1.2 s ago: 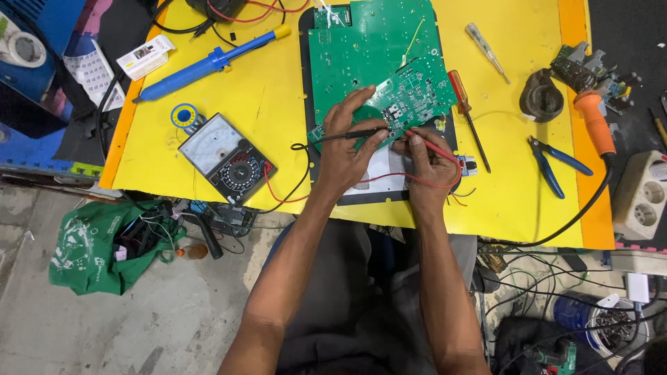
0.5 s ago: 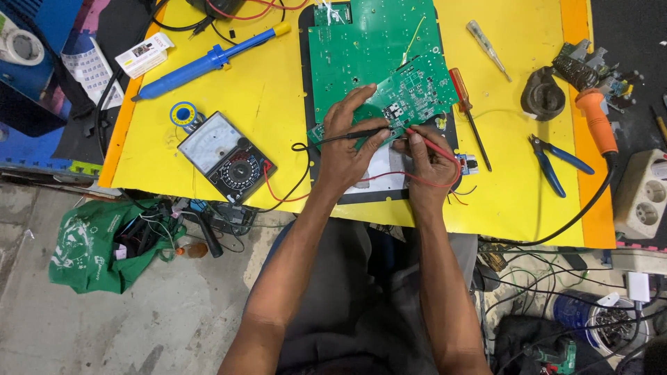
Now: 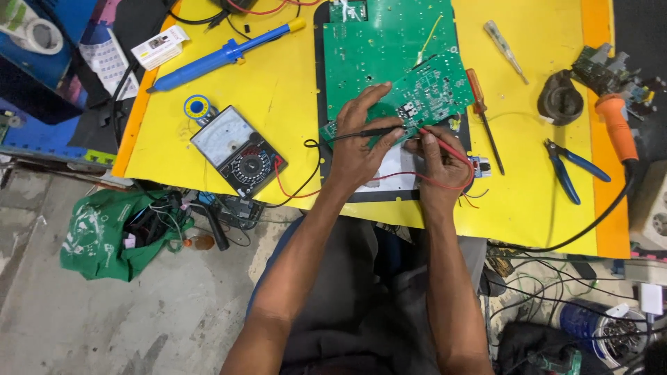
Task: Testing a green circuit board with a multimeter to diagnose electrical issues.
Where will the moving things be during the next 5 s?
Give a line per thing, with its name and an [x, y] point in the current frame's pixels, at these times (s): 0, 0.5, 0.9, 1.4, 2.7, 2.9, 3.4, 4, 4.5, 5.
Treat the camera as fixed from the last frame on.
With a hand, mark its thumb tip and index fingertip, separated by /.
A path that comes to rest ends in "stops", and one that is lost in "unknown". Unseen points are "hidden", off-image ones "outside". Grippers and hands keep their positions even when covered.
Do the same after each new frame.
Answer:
left hand: [401, 127]/[406, 116] [402, 128]/[404, 111] [400, 125]/[399, 100] [400, 126]/[399, 102] [401, 127]/[403, 111] [398, 124]/[401, 118] [400, 121]/[402, 106] [402, 121]/[405, 107] [401, 123]/[407, 113] [402, 124]/[405, 113]

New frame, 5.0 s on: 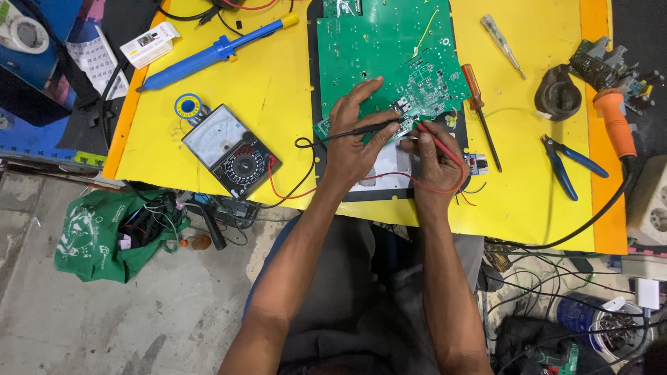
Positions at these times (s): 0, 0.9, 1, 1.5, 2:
black multimeter probe: [366, 129] [367, 129] [366, 129] [361, 117] [355, 115]
red multimeter probe: [441, 143] [440, 144] [440, 143] [437, 149] [409, 184]
left hand: [396, 122]/[400, 111] [394, 123]/[400, 113] [394, 124]/[399, 114] [392, 115]/[396, 105] [387, 112]/[391, 108]
right hand: [423, 136]/[425, 122] [424, 134]/[426, 121] [424, 134]/[425, 122] [424, 138]/[428, 125] [398, 164]/[399, 152]

